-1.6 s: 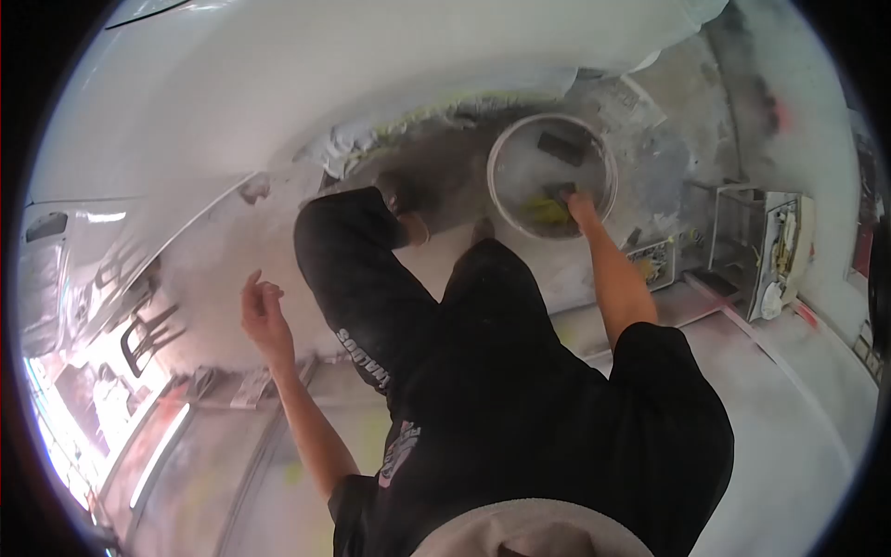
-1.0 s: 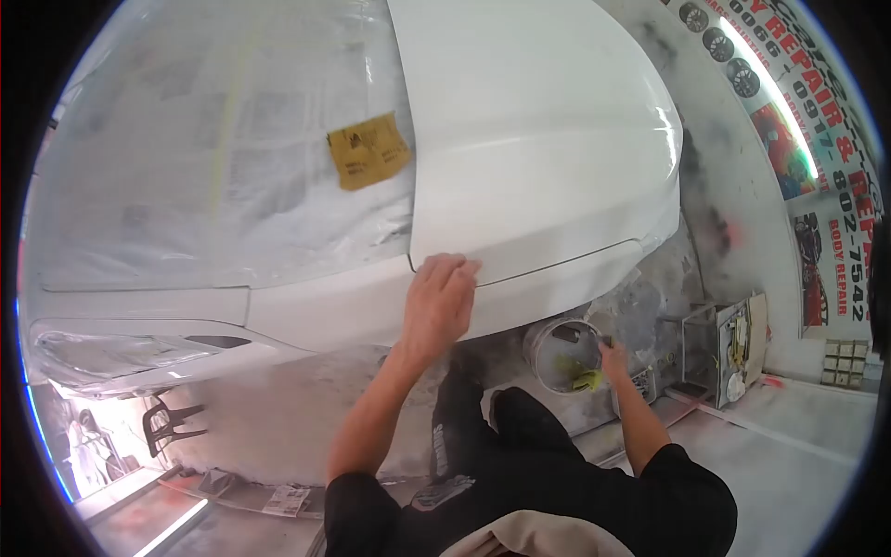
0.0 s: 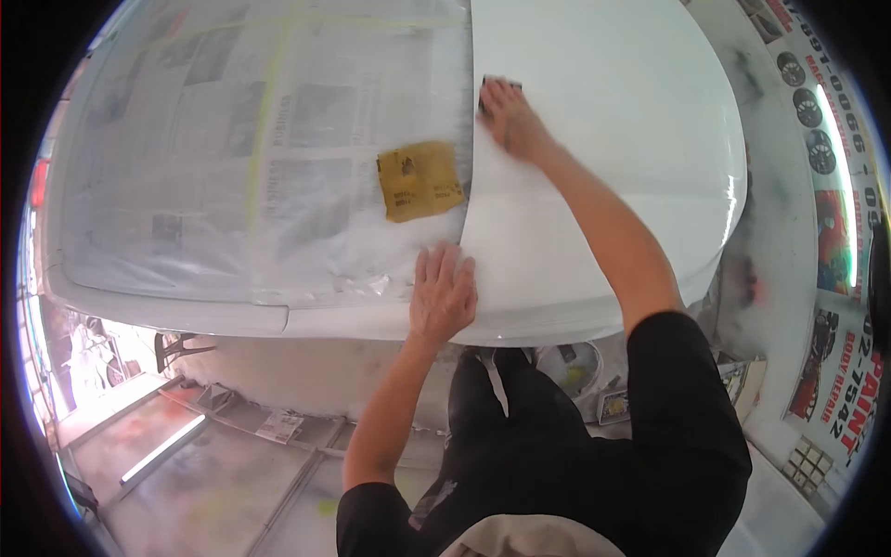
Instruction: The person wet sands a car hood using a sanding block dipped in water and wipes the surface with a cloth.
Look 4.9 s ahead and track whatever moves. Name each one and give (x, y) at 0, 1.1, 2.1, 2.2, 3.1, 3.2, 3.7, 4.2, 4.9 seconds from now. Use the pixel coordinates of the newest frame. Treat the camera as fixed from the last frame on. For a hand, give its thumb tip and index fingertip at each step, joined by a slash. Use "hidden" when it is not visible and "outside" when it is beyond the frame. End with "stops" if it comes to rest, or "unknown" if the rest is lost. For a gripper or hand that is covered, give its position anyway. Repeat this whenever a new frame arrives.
black sanding block wrapped in sandpaper: (500, 96) (494, 159) (513, 193) (505, 134) (519, 152) (515, 82) (503, 57) (486, 31) (484, 38)
left hand: (468, 281)/(470, 261) (462, 287)/(464, 264) (499, 179)/(503, 164) (518, 142)/(509, 119) (531, 178)/(535, 143) (524, 105)/(525, 80) (515, 75)/(513, 53) (505, 40)/(495, 22) (505, 47)/(492, 30)
right hand: (480, 118)/(484, 93) (482, 184)/(481, 150) (568, 202)/(558, 201) (616, 199)/(618, 188) (657, 162)/(672, 146) (655, 150)/(672, 136) (654, 131)/(671, 121) stops

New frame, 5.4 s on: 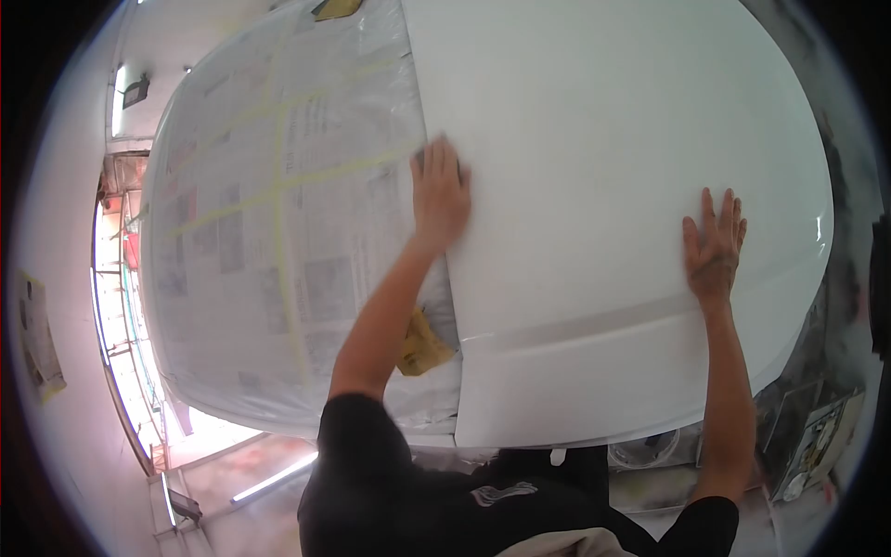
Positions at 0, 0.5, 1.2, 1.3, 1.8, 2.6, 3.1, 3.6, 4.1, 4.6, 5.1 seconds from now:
black sanding block wrapped in sandpaper: (439, 160) (434, 155) (413, 43) (413, 39) (416, 53) (431, 41) (424, 24) (427, 44) (421, 33) (422, 21) (426, 33)
left hand: (465, 171)/(445, 146) (457, 152)/(445, 124) (428, 40)/(422, 34) (428, 36)/(421, 31) (433, 53)/(428, 45) (429, 44)/(421, 35) (429, 25)/(419, 21) (432, 51)/(424, 43) (425, 40)/(418, 31) (427, 27)/(421, 24) (429, 40)/(423, 33)
right hand: (692, 220)/(708, 191) (680, 184)/(703, 154) (653, 105)/(680, 81) unknown

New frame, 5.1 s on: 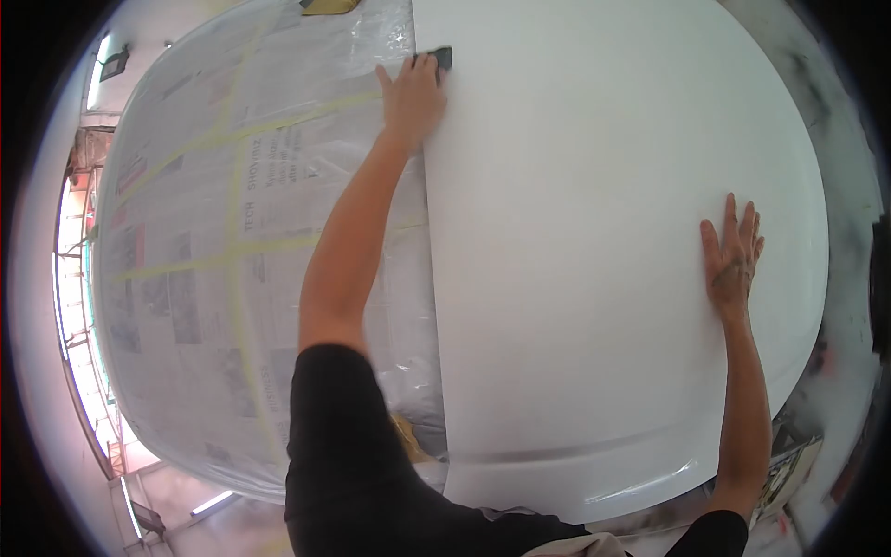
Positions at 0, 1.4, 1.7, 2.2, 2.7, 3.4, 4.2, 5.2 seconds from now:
black sanding block wrapped in sandpaper: (436, 61) (435, 43) (442, 68) (433, 37) (440, 43) (438, 31) (483, 166) (496, 444)
left hand: (439, 73)/(432, 59) (434, 53)/(429, 42) (441, 75)/(435, 64) (434, 48)/(428, 40) (440, 53)/(433, 44) (441, 38)/(434, 33) (485, 195)/(492, 163) (501, 468)/(515, 445)
right hand: (709, 222)/(735, 197) (709, 228)/(734, 202) (708, 227)/(733, 202) (710, 226)/(734, 200) (708, 229)/(731, 201) (712, 229)/(736, 202) (707, 223)/(733, 196) (667, 372)/(689, 340)

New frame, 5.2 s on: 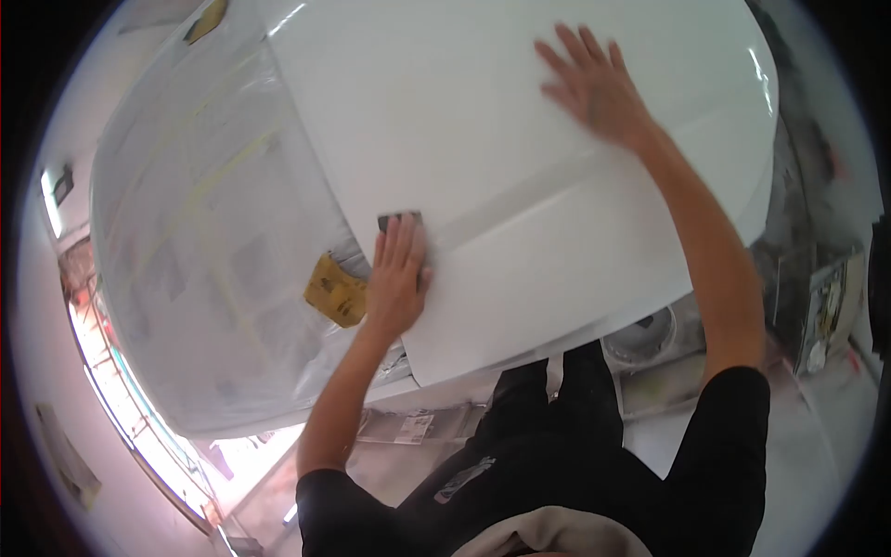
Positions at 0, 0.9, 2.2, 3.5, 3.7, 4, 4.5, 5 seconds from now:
black sanding block wrapped in sandpaper: (401, 230) (591, 128) (441, 171) (625, 71) (488, 207) (624, 76) (442, 88) (370, 199)
left hand: (427, 264)/(419, 223) (593, 174)/(614, 134) (451, 208)/(465, 174) (633, 109)/(647, 79) (495, 236)/(522, 200) (633, 119)/(645, 87) (472, 116)/(461, 84) (404, 209)/(385, 177)
right hand: (547, 86)/(543, 45) (647, 195)/(665, 163) (648, 192)/(665, 158) (653, 196)/(669, 164) (651, 192)/(668, 159) (650, 191)/(666, 157) (646, 185)/(659, 151) (641, 181)/(654, 147)

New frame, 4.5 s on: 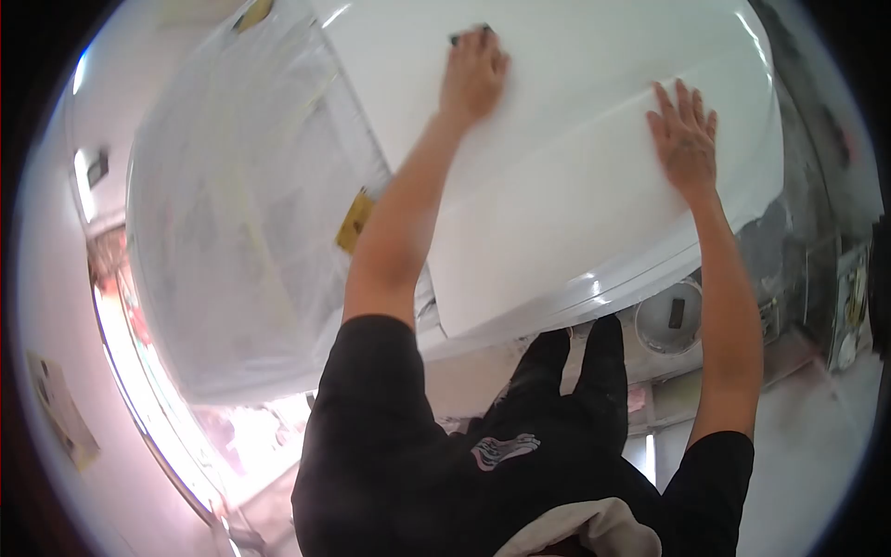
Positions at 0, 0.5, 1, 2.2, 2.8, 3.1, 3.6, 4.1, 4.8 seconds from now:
black sanding block wrapped in sandpaper: (472, 43) (409, 130) (472, 64) (550, 99) (600, 49) outside (711, 12) (737, 22) (659, 56)
left hand: (498, 65)/(488, 40) (439, 139)/(423, 112) (503, 91)/(494, 60) (561, 139)/(569, 103) (603, 80)/(613, 56) (673, 19)/(676, 2) (713, 39)/(719, 20) (744, 47)/(746, 27) (658, 82)/(673, 58)
right hand: (655, 114)/(660, 84) (650, 112)/(656, 82) (654, 114)/(662, 84) (719, 123)/(731, 99) (724, 125)/(735, 104) (722, 125)/(734, 103) (725, 129)/(736, 108) (727, 131)/(737, 109) (731, 130)/(743, 111)

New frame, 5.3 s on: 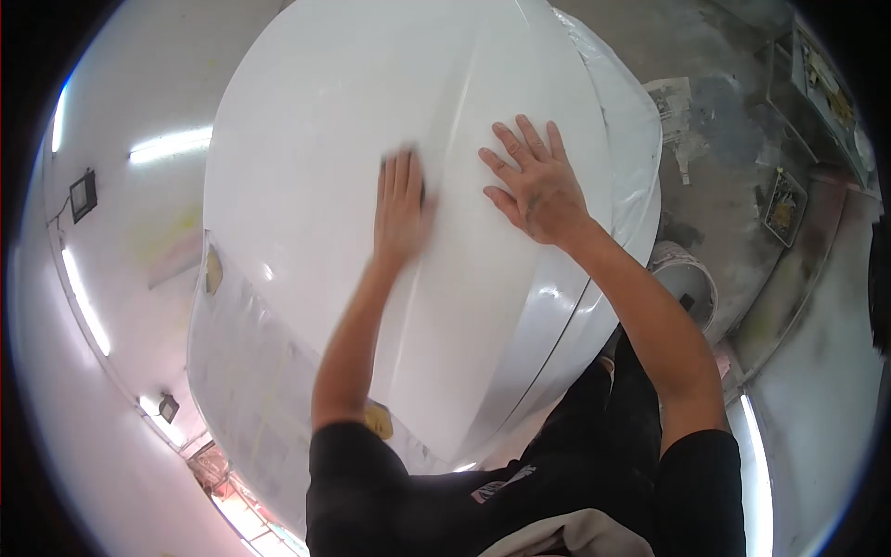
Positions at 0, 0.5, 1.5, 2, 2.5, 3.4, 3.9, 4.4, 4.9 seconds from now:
black sanding block wrapped in sandpaper: (402, 171) (381, 192) (578, 350) (677, 312) (691, 293) (354, 356) (352, 332) (362, 354) (360, 358)
left hand: (430, 193)/(412, 153) (413, 212)/(394, 175) (548, 340)/(573, 324) (600, 395)/(600, 377) (586, 405)/(587, 390) (343, 375)/(327, 369) (346, 380)/(324, 375) (343, 383)/(321, 379) (343, 389)/(318, 384)
right hand: (492, 190)/(487, 153) (488, 188)/(482, 153) (586, 362)/(565, 323) (687, 299)/(694, 290) (694, 287)/(693, 285) (372, 376)/(350, 357) (379, 351)/(354, 340) (392, 372)/(362, 363) (382, 369)/(357, 363)

